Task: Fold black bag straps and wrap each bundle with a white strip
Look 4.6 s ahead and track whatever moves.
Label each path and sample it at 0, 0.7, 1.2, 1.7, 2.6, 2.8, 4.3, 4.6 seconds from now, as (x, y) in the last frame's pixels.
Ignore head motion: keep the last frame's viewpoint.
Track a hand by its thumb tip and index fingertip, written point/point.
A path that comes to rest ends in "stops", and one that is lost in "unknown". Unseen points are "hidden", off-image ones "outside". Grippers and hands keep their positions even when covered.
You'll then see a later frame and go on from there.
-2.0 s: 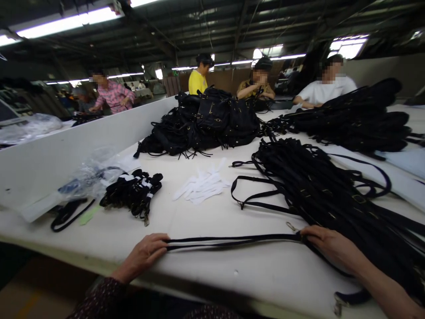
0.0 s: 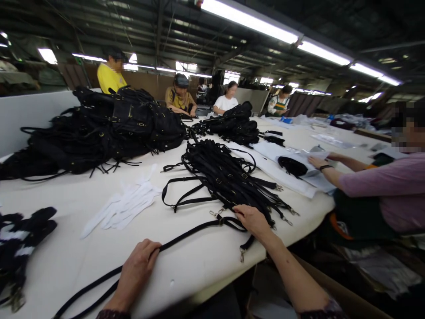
black bag strap with metal clasps: (179, 238) (183, 259) (176, 270) (162, 251) (168, 246) (168, 246) (166, 246) (163, 246)
left hand: (159, 250)/(162, 246) (165, 264)/(170, 263) (164, 267)/(170, 268) (158, 255)/(162, 256) (150, 255)/(159, 246) (151, 254)/(157, 246) (155, 251)/(156, 252) (157, 249)/(156, 250)
right hand: (239, 213)/(234, 210) (214, 211)/(208, 207) (194, 260)/(188, 261) (200, 241)/(193, 237) (207, 233)/(207, 234) (209, 233)/(209, 233) unknown

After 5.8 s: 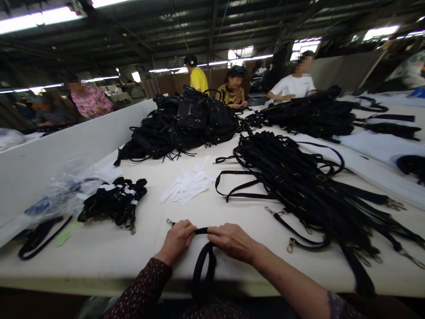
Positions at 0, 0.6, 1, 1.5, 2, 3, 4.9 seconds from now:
black bag strap with metal clasps: (204, 236) (199, 241) (199, 241) (189, 239) (195, 239) (207, 229) hidden
left hand: (193, 232)/(197, 231) (193, 231)/(197, 232) (195, 234)/(201, 234) (176, 223)/(182, 215) (187, 242)/(192, 235) unknown
right hand: (215, 240)/(212, 241) (213, 238)/(210, 240) (208, 235)/(205, 239) (202, 237)/(203, 238) (206, 236)/(201, 232) (203, 231)/(201, 229) (198, 199)/(193, 198)

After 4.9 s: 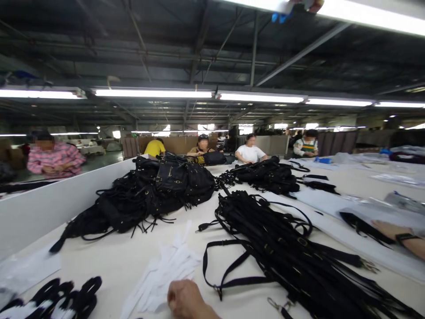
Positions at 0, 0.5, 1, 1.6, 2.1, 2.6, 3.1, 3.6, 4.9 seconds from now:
white wrapping strip: hidden outside (218, 287) outside outside outside outside outside outside
right hand: (175, 303)/(167, 304) outside (214, 283)/(212, 280) outside outside outside outside outside outside

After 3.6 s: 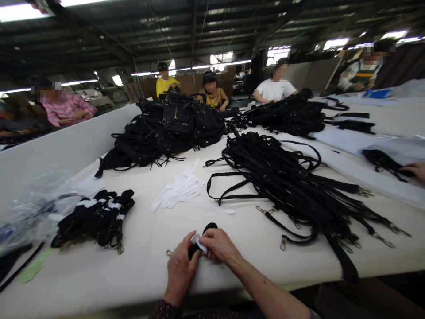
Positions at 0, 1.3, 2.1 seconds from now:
right hand: (203, 242)/(202, 245) (202, 244)/(198, 242) (204, 245)/(195, 231)

